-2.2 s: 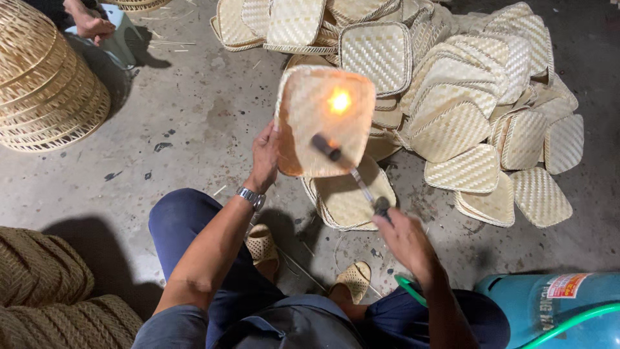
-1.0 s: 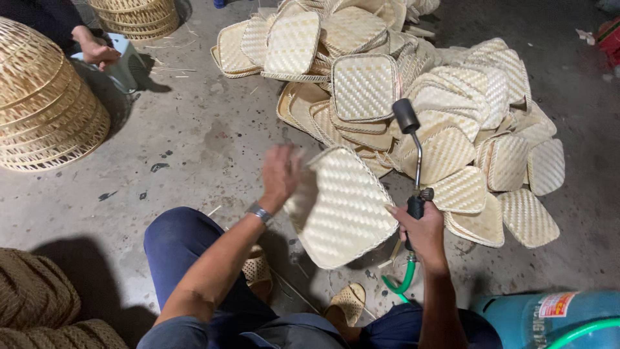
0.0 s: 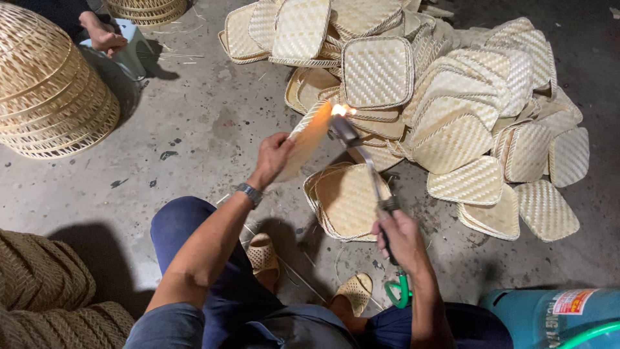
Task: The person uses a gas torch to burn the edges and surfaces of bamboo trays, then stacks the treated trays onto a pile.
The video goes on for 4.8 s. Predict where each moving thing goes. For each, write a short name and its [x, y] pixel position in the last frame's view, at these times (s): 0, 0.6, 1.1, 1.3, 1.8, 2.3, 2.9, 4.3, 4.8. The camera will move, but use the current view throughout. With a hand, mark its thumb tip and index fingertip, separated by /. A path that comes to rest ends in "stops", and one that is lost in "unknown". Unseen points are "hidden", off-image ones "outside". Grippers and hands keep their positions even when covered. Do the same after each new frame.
gas torch with green hose: [378, 189] [386, 184] [397, 184] [366, 185] [374, 179] [401, 186] [397, 174] [431, 158] [427, 156]
square woven bamboo tray: [304, 141] [298, 132] [304, 127] [309, 128] [308, 130] [294, 110] [302, 111] [320, 124] [359, 163]
left hand: [293, 139]/[292, 143] [273, 130]/[274, 134] [262, 124]/[267, 127] [266, 126]/[272, 128] [268, 127]/[272, 129] [240, 111]/[249, 113] [254, 118]/[261, 125] [262, 146]/[276, 133] [283, 148]/[274, 135]
right hand: [383, 210]/[377, 222] [387, 201]/[383, 215] [395, 201]/[388, 210] [377, 205]/[372, 217] [383, 198]/[378, 210] [409, 205]/[407, 223] [401, 194]/[398, 208] [407, 172]/[410, 177] [407, 187]/[417, 183]

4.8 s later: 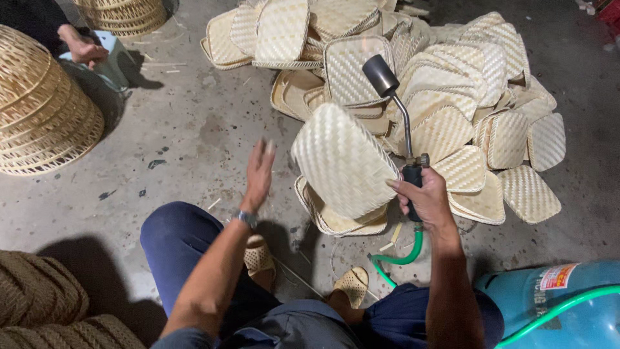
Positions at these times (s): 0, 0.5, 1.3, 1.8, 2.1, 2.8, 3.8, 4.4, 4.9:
gas torch with green hose: [409, 150] [412, 158] [385, 180] [401, 178] [409, 175] [388, 190] [376, 195] [384, 175] [375, 154]
square woven bamboo tray: [345, 161] [313, 154] [281, 131] [278, 127] [277, 125] [269, 100] [274, 103] [291, 114] [298, 125]
left hand: [270, 151]/[261, 140] [266, 141]/[275, 142] [258, 132]/[260, 126] [238, 121]/[241, 116] [224, 115]/[232, 113] [214, 111]/[228, 104] [231, 119]/[242, 108] [238, 116]/[251, 112] [261, 124]/[266, 127]
right hand: [392, 181]/[402, 177] [403, 182]/[403, 188] [393, 198]/[398, 215] [412, 200]/[415, 217] [417, 198]/[419, 216] [398, 210]/[401, 226] [382, 217]/[386, 231] [392, 198]/[396, 213] [383, 180]/[384, 193]

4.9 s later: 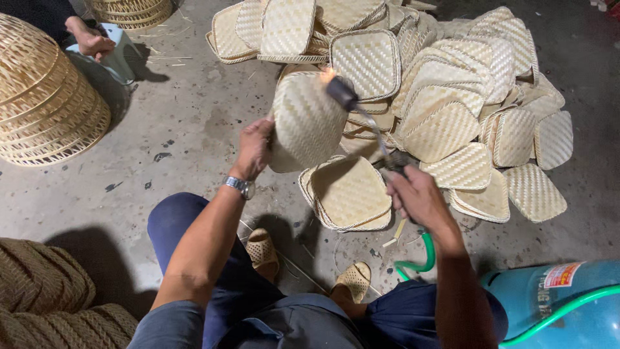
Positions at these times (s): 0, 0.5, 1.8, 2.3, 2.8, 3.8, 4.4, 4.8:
gas torch with green hose: [385, 150] [451, 173] hidden hidden hidden [433, 175] [420, 174] [426, 176]
square woven bamboo tray: [307, 120] [304, 152] [87, 172] outside outside hidden hidden hidden
square woven bamboo tray: [350, 192] [350, 192] [350, 192] [350, 192] [350, 192] [358, 198] [349, 196] [329, 138]
left hand: [270, 118]/[274, 122] [319, 173]/[319, 168] [154, 212]/[152, 199] outside outside [330, 214]/[325, 216] [326, 207]/[322, 206] [311, 166]/[310, 168]
right hand: [392, 177]/[392, 190] [446, 188]/[441, 197] unknown

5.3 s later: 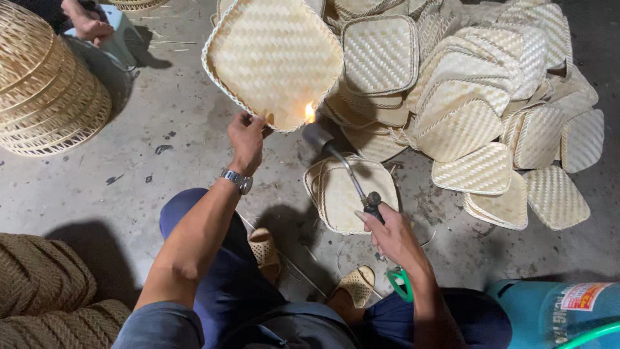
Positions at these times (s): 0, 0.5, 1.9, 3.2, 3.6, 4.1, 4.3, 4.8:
gas torch with green hose: [360, 191] [376, 175] [412, 158] [379, 141] [392, 145] [376, 166] [373, 161] [421, 145]
square woven bamboo tray: [274, 60] [278, 62] [311, 96] [323, 114] [323, 110] [308, 79] [317, 89] [344, 142]
left hand: [262, 113]/[261, 115] [263, 119]/[261, 119] [271, 124]/[270, 120] [280, 132]/[277, 121] [280, 131]/[277, 120] [276, 123]/[276, 116] [282, 134]/[283, 128] [319, 193]/[320, 191]
right hand: [363, 213]/[368, 223] [373, 197]/[380, 209] [407, 177]/[410, 187] [378, 167]/[378, 175] [383, 170]/[385, 179] [373, 192]/[377, 201] [371, 186]/[373, 195] [390, 159]/[403, 169]

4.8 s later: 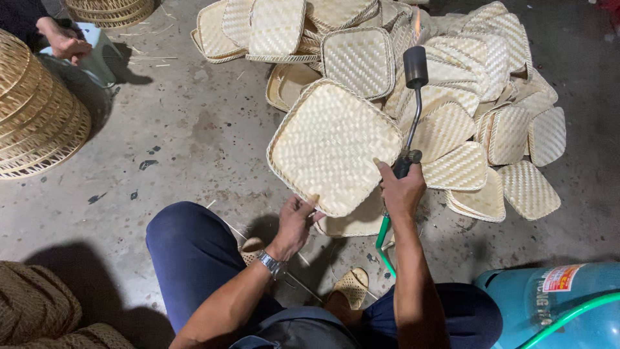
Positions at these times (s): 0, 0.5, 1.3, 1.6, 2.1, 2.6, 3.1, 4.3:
gas torch with green hose: [408, 145] [411, 148] [349, 197] [352, 197] [376, 179] [397, 178] [399, 184] [403, 193]
square woven bamboo tray: [334, 147] [337, 193] [264, 90] [258, 89] [261, 88] [274, 98] [281, 117] [256, 150]
left hand: [313, 198]/[314, 196] [279, 163]/[288, 166] [218, 121]/[223, 115] [212, 121]/[214, 116] [208, 119]/[211, 109] [211, 114]/[218, 106] [223, 109]/[230, 100] [274, 122]/[279, 114]
right hand: [379, 160]/[392, 169] [391, 175]/[401, 176] [353, 217]/[359, 225] [356, 215]/[365, 223] [377, 202]/[384, 211] [399, 197]/[401, 205] [402, 199]/[407, 216] [409, 215]/[412, 232]

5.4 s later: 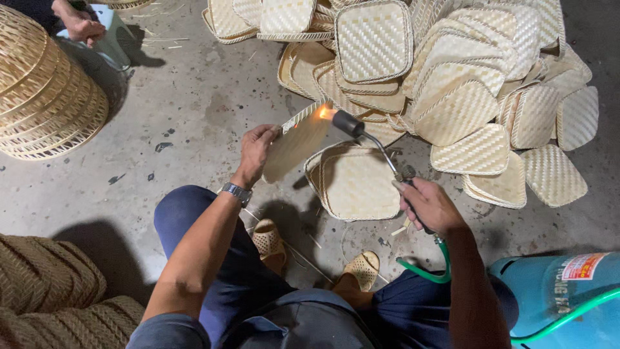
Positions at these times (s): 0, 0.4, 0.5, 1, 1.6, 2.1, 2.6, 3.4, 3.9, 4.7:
gas torch with green hose: [395, 172] [412, 169] [407, 171] [422, 168] [386, 163] [421, 166] [415, 171] [405, 168] [424, 142] [439, 139]
square woven bamboo tray: [296, 141] [293, 132] [293, 130] [286, 108] [309, 100] [290, 83] [285, 69] [301, 78] [332, 107] [380, 149]
left hand: [275, 131]/[282, 130] [258, 118]/[263, 120] [255, 115]/[260, 117] [225, 101]/[232, 100] [252, 106]/[261, 104] [225, 102]/[237, 93] [218, 95]/[231, 84] [244, 102]/[253, 94] [273, 132]/[282, 121] [326, 139]/[312, 96]
right hand: [400, 188]/[399, 203] [416, 185]/[418, 206] [413, 186]/[414, 206] [431, 188]/[432, 208] [399, 182]/[400, 200] [428, 185]/[430, 205] [422, 192]/[423, 210] [410, 189]/[414, 208] [416, 170]/[415, 179] [416, 176]/[431, 169]

